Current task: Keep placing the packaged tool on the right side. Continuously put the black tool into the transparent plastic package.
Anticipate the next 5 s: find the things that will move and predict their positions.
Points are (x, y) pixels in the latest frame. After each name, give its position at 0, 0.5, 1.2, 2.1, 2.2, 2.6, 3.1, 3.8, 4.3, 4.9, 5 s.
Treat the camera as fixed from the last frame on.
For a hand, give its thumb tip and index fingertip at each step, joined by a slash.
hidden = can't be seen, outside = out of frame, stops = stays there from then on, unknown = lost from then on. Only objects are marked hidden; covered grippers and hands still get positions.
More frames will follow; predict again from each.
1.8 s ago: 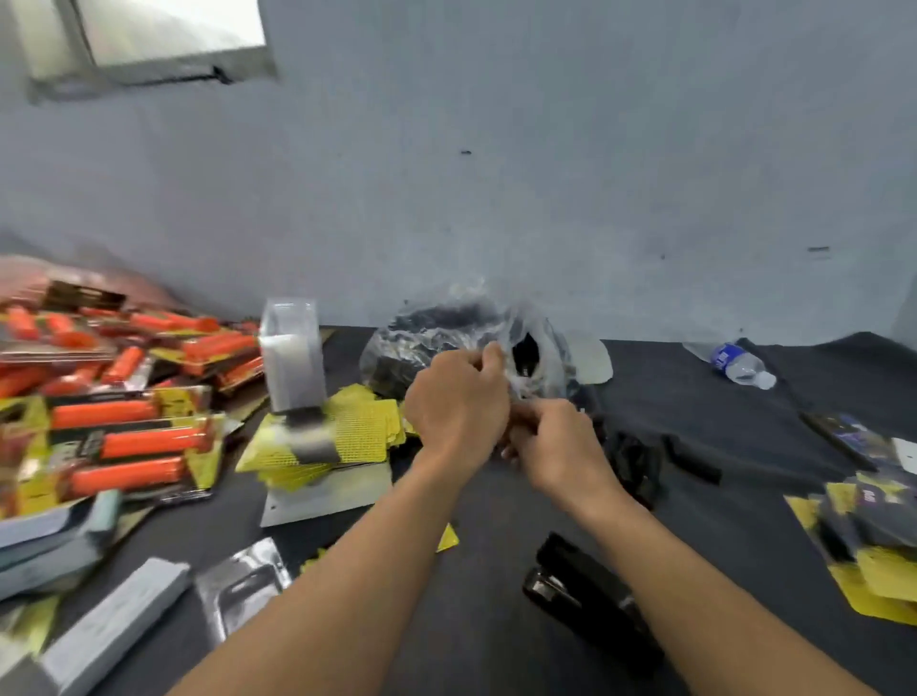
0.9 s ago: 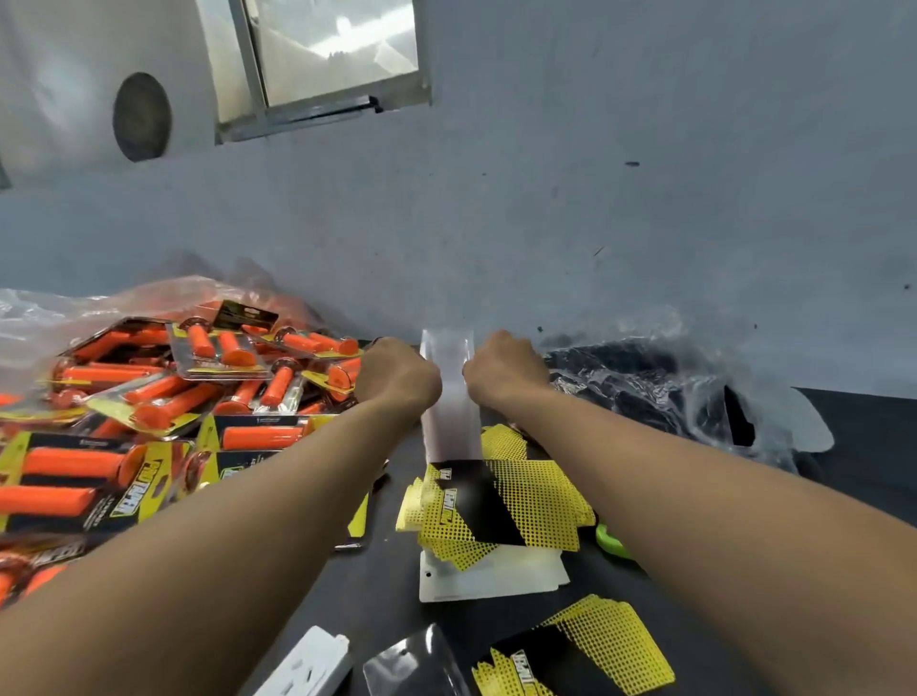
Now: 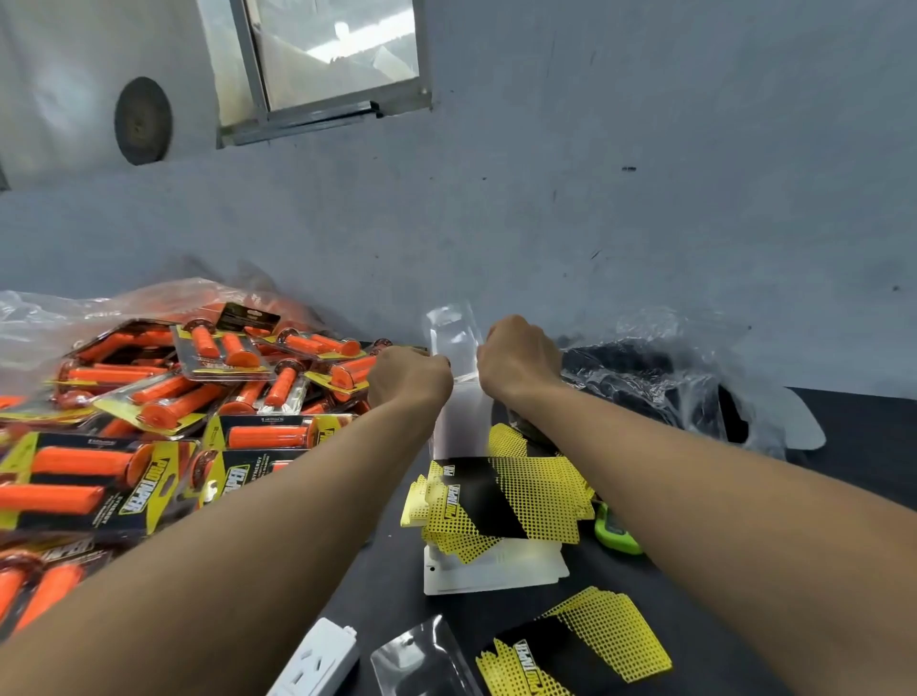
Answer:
clear plastic blister shell: (454, 339) (536, 401) (746, 542) (749, 602) (766, 599) (765, 610) (752, 603) (833, 676) (805, 644) (816, 671) (785, 652)
black angled tool with purple label: hidden hidden hidden (905, 634) (883, 645) outside outside (853, 644) (848, 642) (855, 642) (885, 622)
left hand: (439, 360)/(440, 370) (510, 375)/(515, 377) (858, 623)/(785, 529) (739, 593)/(733, 574) (745, 595)/(740, 554) (732, 580)/(738, 574) (725, 599)/(726, 570) (829, 632)/(822, 601) (751, 637)/(774, 611) (753, 652)/(773, 623) (759, 661)/(759, 594)
right hand: (495, 351)/(493, 361) (549, 420)/(549, 426) (817, 590)/(831, 650) (899, 638)/(912, 592) (875, 653)/(874, 592) outside outside (874, 640)/(852, 643) (891, 655)/(871, 618) (899, 659)/(886, 619) outside

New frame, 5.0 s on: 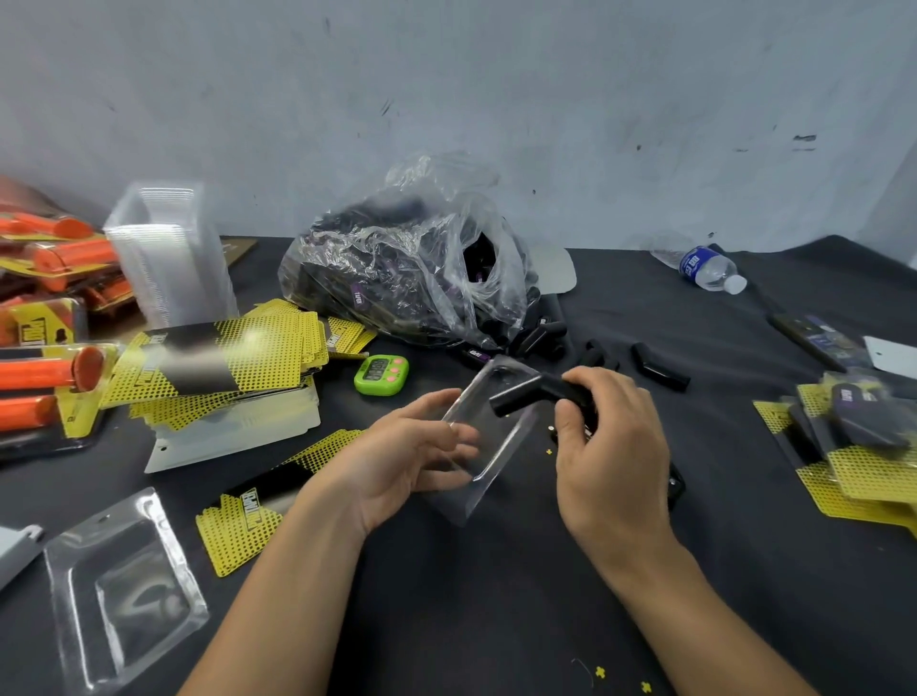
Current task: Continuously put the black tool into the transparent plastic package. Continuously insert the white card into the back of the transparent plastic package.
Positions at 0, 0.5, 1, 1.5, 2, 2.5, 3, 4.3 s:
clear plastic blister shell: (484, 438) (504, 460) (509, 474) (503, 460) (485, 417) (499, 466) (487, 485) (393, 391)
black angled tool with purple label: (542, 392) (531, 428) (503, 438) (510, 440) (496, 393) (522, 454) (493, 475) (399, 390)
yellow and black card with white back: (288, 495) (288, 495) (288, 495) (288, 495) (288, 495) (288, 495) (288, 495) (388, 494)
left hand: (460, 448)/(474, 399) (464, 477)/(503, 424) (489, 471)/(526, 449) (488, 454)/(519, 423) (468, 427)/(479, 404) (504, 471)/(505, 444) (506, 438)/(495, 440) (401, 402)/(426, 352)
right hand: (566, 406)/(569, 376) (543, 421)/(511, 410) (508, 456)/(497, 425) (498, 450)/(491, 426) (536, 408)/(559, 372) (516, 419)/(522, 408) (506, 457)/(502, 420) (365, 506)/(377, 478)

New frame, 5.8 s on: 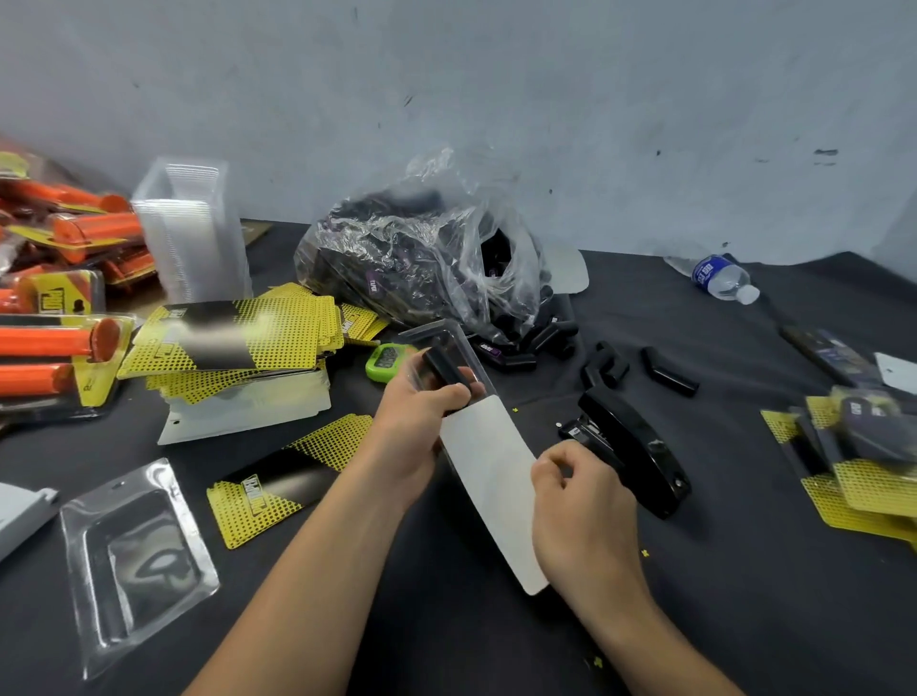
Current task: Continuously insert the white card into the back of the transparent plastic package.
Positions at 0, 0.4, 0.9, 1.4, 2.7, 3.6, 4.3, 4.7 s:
clear plastic blister shell: (453, 385) (500, 404) (524, 408) (525, 411) (524, 420) (524, 421) (534, 431) (524, 440)
black angled tool with purple label: (444, 373) (501, 397) (522, 401) (521, 403) hidden hidden hidden hidden
yellow and black card with white back: (497, 491) (516, 552) (524, 531) (538, 531) (540, 471) (534, 451) (539, 445) (525, 443)
left hand: (470, 396)/(458, 358) (510, 432)/(515, 388) (486, 416)/(492, 431) (488, 427)/(494, 436) (505, 416)/(491, 436) (502, 449)/(507, 430) (517, 430)/(518, 407) (507, 406)/(491, 417)
right hand: (551, 461)/(540, 487) (515, 463)/(524, 473) (539, 460)/(554, 466) (548, 459)/(558, 465) (538, 463)/(549, 455) (542, 462)/(555, 456) (542, 451)/(555, 455) (533, 447)/(544, 459)

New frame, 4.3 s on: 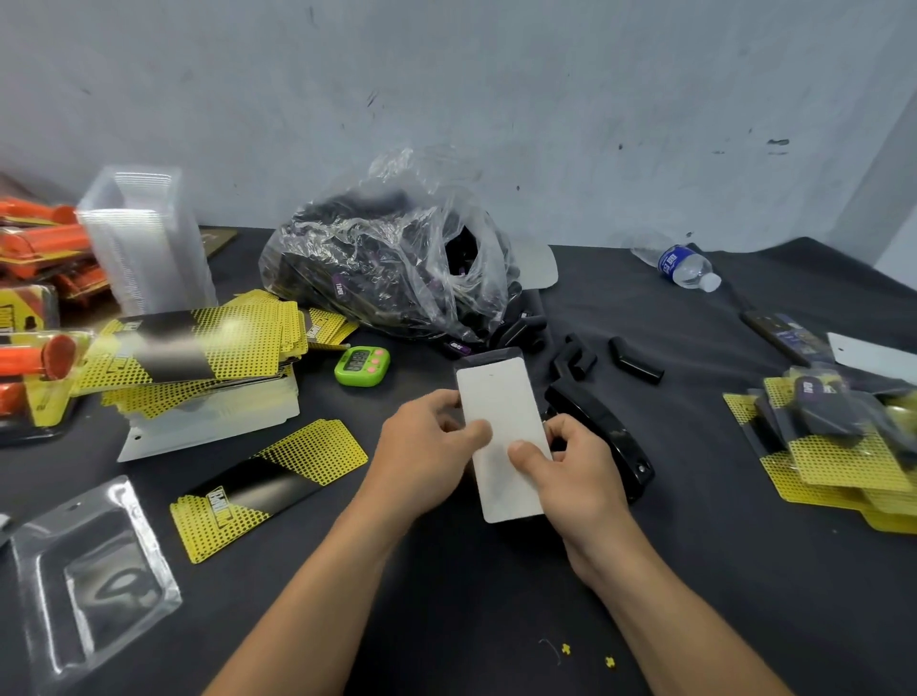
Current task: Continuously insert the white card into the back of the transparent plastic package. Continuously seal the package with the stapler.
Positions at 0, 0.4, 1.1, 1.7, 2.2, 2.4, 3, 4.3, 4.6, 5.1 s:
clear plastic blister shell: (502, 426) (492, 435) (496, 410) (462, 408) (486, 393) (486, 398) (476, 413) (419, 358) (435, 349) (433, 350)
black angled tool with purple label: hidden hidden hidden (463, 385) (471, 387) (472, 395) (469, 397) (408, 349) (419, 343) (418, 344)
yellow and black card with white back: (506, 439) (492, 438) (497, 410) (462, 409) (486, 395) (486, 399) (476, 414) (419, 359) (435, 350) (433, 351)
black stapler: (602, 436) (602, 436) (602, 436) (602, 436) (602, 436) (602, 436) (602, 436) (518, 458) (494, 480) (496, 478)
left hand: (485, 426)/(485, 403) (474, 402)/(459, 414) (492, 424)/(447, 372) (463, 406)/(484, 388) (480, 416)/(485, 379) (472, 409)/(473, 373) (469, 389)/(475, 386) (397, 351)/(396, 339) (412, 344)/(414, 327) (412, 348)/(410, 325)
right hand: (511, 446)/(523, 448) (500, 442)/(512, 453) (533, 445)/(535, 451) (495, 437)/(513, 444) (519, 439)/(517, 457) (526, 439)/(522, 456) (502, 457)/(484, 466) (503, 518)/(503, 436) (480, 529)/(472, 442) (484, 527)/(473, 434)

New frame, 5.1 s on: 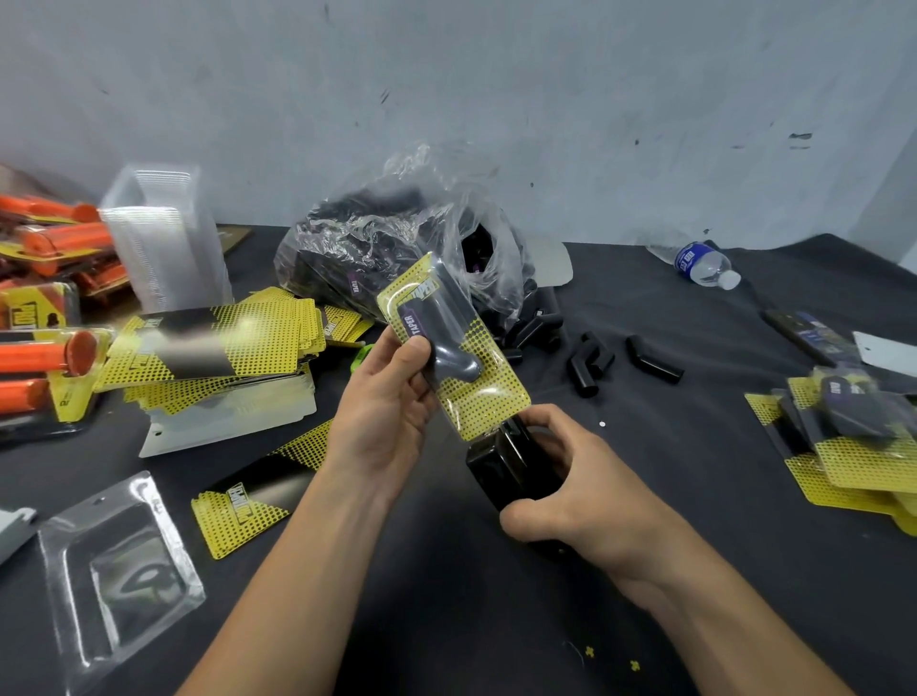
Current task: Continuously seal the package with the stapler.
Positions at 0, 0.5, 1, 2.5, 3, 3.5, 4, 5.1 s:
clear plastic blister shell: (453, 347) (471, 350) (475, 353) (446, 379) (481, 387) (539, 349) (516, 356) (542, 349)
black angled tool with purple label: (438, 342) (458, 345) (462, 349) (436, 362) (473, 370) (533, 338) (509, 346) (535, 340)
yellow and black card with white back: (453, 349) (471, 351) (475, 355) (446, 381) (481, 390) (539, 351) (516, 356) (542, 349)
black stapler: (519, 478) (524, 488) (520, 488) (565, 476) (614, 492) stops
left hand: (432, 345)/(430, 322) (455, 349)/(459, 323) (456, 350)/(463, 322) (425, 358)/(424, 353) (467, 359)/(488, 352) (516, 432)/(524, 437) (519, 426)/(527, 424) (514, 429)/(528, 412)
right hand: (506, 527)/(494, 433) (501, 512)/(495, 441) (499, 513)/(494, 444) (542, 463)/(529, 450) (510, 439)/(501, 424) (560, 418)/(554, 410) (545, 422)/(533, 422) (554, 413)/(547, 407)

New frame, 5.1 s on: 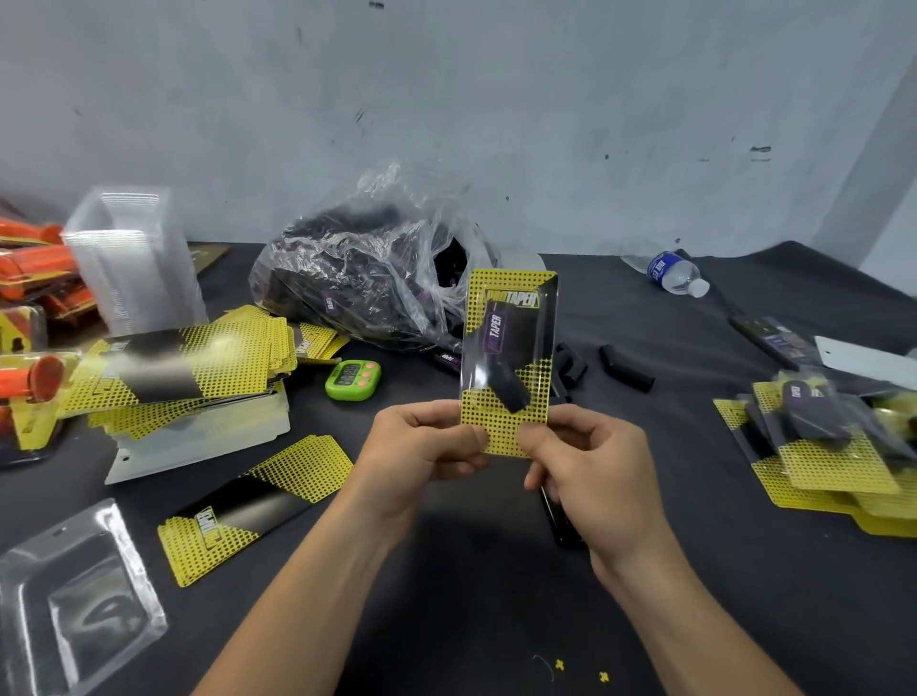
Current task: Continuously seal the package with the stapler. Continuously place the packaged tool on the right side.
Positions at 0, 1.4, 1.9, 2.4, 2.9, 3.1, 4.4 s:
clear plastic blister shell: (509, 363) (494, 426) (489, 424) (501, 445) (495, 494) (523, 416) (814, 416)
black angled tool with purple label: (502, 354) (500, 439) hidden hidden hidden hidden (808, 407)
yellow and black card with white back: (509, 363) (494, 421) (489, 422) (501, 444) (495, 494) (523, 416) (813, 422)
left hand: (484, 443)/(497, 426) (444, 414)/(454, 396) (438, 428)/(416, 432) (428, 393)/(449, 371) (487, 440)/(492, 417) (493, 376)/(483, 358) (819, 471)/(815, 403)
right hand: (522, 425)/(514, 420) (564, 407)/(559, 392) (576, 401)/(552, 389) (574, 401)/(559, 400) (532, 423)/(536, 400) (564, 403)/(540, 372) (861, 462)/(836, 402)

